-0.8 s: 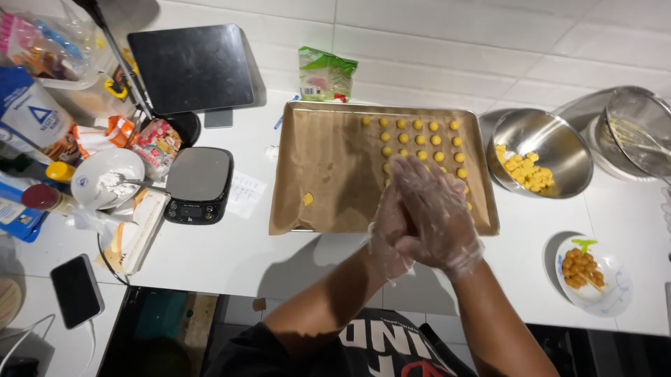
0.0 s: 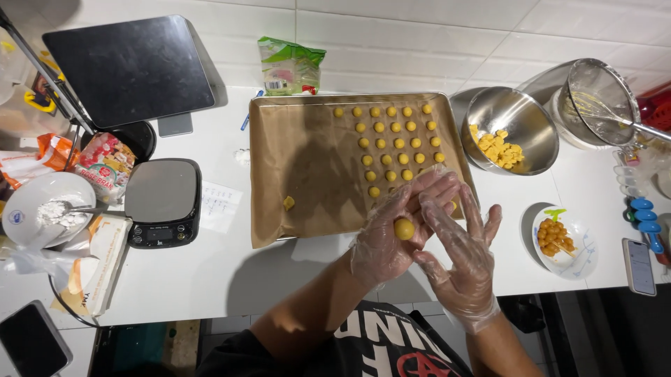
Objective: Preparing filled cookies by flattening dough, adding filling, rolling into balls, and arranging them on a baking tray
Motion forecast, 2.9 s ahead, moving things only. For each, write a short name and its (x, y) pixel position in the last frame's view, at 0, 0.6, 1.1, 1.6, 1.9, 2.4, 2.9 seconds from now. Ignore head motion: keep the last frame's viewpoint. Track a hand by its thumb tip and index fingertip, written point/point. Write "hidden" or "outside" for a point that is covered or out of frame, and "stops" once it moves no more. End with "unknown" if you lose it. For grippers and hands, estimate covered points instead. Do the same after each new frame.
yellow dough ball: (404, 228) (416, 216) (408, 220) (412, 226) (414, 230) (410, 229) (407, 219)
left hand: (404, 188)/(439, 170) (393, 168)/(428, 161) (396, 176)/(441, 164) (400, 178)/(442, 163) (405, 182)/(444, 171) (390, 183)/(428, 162) (389, 178)/(437, 170)
right hand: (414, 254)/(431, 211) (409, 227)/(420, 203) (415, 236)/(436, 197) (407, 240)/(419, 206) (409, 249)/(410, 215) (406, 246)/(431, 210) (408, 238)/(412, 204)

